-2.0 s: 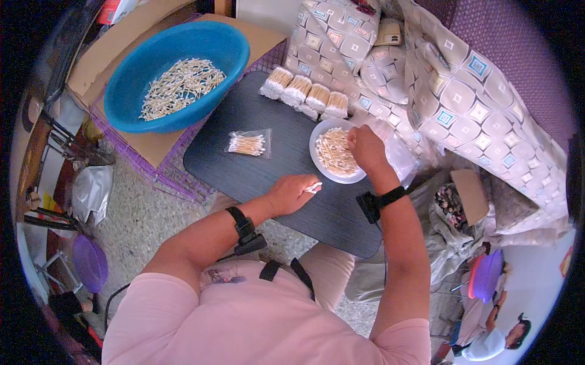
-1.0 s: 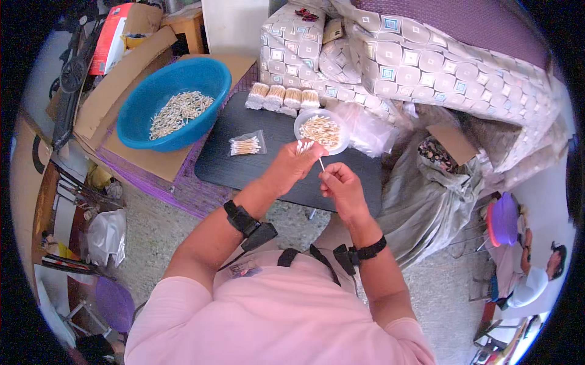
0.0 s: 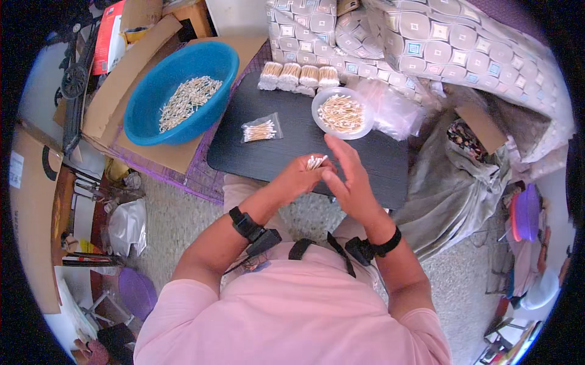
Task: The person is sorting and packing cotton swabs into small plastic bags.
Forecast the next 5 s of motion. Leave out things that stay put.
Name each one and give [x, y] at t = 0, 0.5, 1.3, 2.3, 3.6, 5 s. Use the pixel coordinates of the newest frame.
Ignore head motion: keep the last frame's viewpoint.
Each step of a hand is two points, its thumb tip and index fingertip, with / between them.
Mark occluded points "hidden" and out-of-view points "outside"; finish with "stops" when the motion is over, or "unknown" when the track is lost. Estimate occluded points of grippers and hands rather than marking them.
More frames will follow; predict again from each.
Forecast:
small clear bag of cotton swabs: [261, 130] [261, 130] [261, 130] [265, 131] [274, 153] [302, 167]
small bunch of cotton swabs: [316, 162] [311, 165] [300, 170] [315, 168] [314, 155] [317, 163]
left hand: [331, 171]/[332, 174] [325, 176]/[330, 170] [302, 180]/[302, 176] [255, 133]/[256, 123] [277, 136]/[275, 138] [304, 153]/[302, 150]
right hand: [326, 171]/[331, 142] [315, 183]/[313, 155] [304, 171]/[304, 166] [324, 168]/[324, 165] [323, 157]/[324, 155] [333, 169]/[331, 164]

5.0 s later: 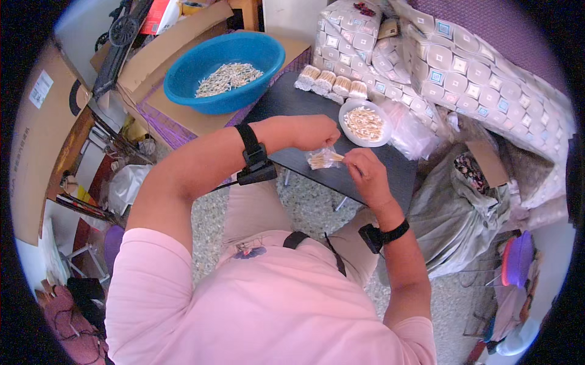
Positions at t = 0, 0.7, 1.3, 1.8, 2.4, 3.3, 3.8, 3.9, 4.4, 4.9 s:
small clear bag of cotton swabs: [322, 159] [322, 161] [325, 164] [325, 162] [327, 154] [315, 147] [322, 154] [321, 155] [320, 156] [312, 139]
left hand: [326, 148]/[324, 145] [327, 152]/[326, 151] [329, 152]/[329, 151] [330, 152]/[333, 150] [327, 143]/[329, 141] [323, 141]/[327, 137] [312, 165]/[320, 138] [308, 166]/[315, 139] [311, 165]/[317, 134] [304, 142]/[314, 130]
right hand: [349, 165]/[348, 160] [351, 158]/[352, 156] [350, 158]/[350, 156] [344, 159]/[344, 154] [339, 162]/[349, 140] [320, 166]/[331, 138] [330, 168]/[342, 145] [328, 167]/[341, 144] [324, 169]/[334, 147] [367, 179]/[377, 164]

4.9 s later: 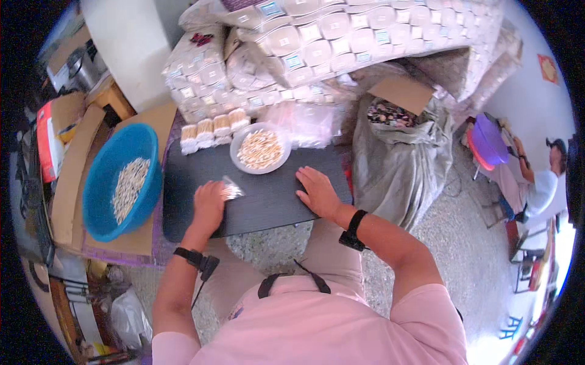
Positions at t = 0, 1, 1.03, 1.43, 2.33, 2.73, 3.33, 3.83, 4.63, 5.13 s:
small clear bag of cotton swabs: [229, 190] [217, 186] stops
left hand: [224, 199]/[224, 183] [177, 199]/[195, 176] [172, 202]/[189, 178] [143, 227]/[152, 201] [124, 172]/[124, 147] [135, 147]/[136, 124] [199, 143]/[198, 120] [247, 157]/[245, 155] [252, 155]/[250, 153] [253, 151]/[250, 149]
right hand: [297, 194]/[297, 175] [310, 174]/[311, 160] stops

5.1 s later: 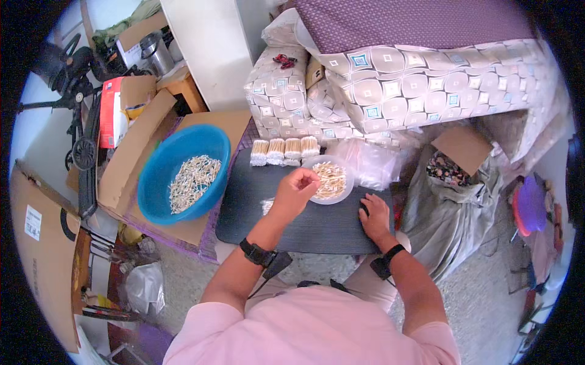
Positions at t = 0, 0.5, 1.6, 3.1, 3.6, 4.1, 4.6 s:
single wooden cotton swab: [315, 181] [302, 188] [320, 200] [317, 217] [318, 220] [317, 219] [319, 215]
left hand: [319, 184]/[317, 182] [300, 191]/[297, 190] [308, 207]/[306, 201] [314, 219]/[312, 220] [314, 222]/[312, 222] [312, 223]/[310, 223] [316, 219]/[313, 219]
right hand: [363, 212]/[365, 199] [458, 357]/[403, 363] [339, 201]/[333, 190] [339, 195]/[336, 187] [314, 184]/[311, 177] [312, 183]/[312, 179] [330, 180]/[333, 178]

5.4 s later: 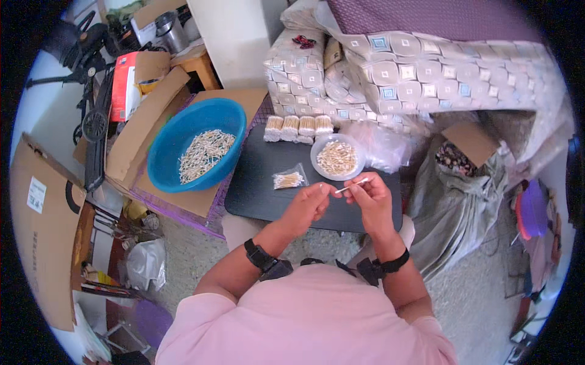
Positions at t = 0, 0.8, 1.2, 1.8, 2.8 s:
single wooden cotton swab: [322, 187] [317, 193] [314, 194] [318, 197] [321, 200]
single wooden cotton swab: [352, 185] [348, 191] [342, 195] [334, 198] [348, 196]
left hand: [326, 187]/[336, 197] [332, 199]/[331, 199] [332, 199]/[330, 197] [336, 197]/[340, 195] [338, 202]/[340, 204]
right hand: [353, 185]/[355, 182] [358, 195]/[358, 189] [355, 196]/[357, 193] [341, 208]/[340, 207] [364, 192]/[363, 196]

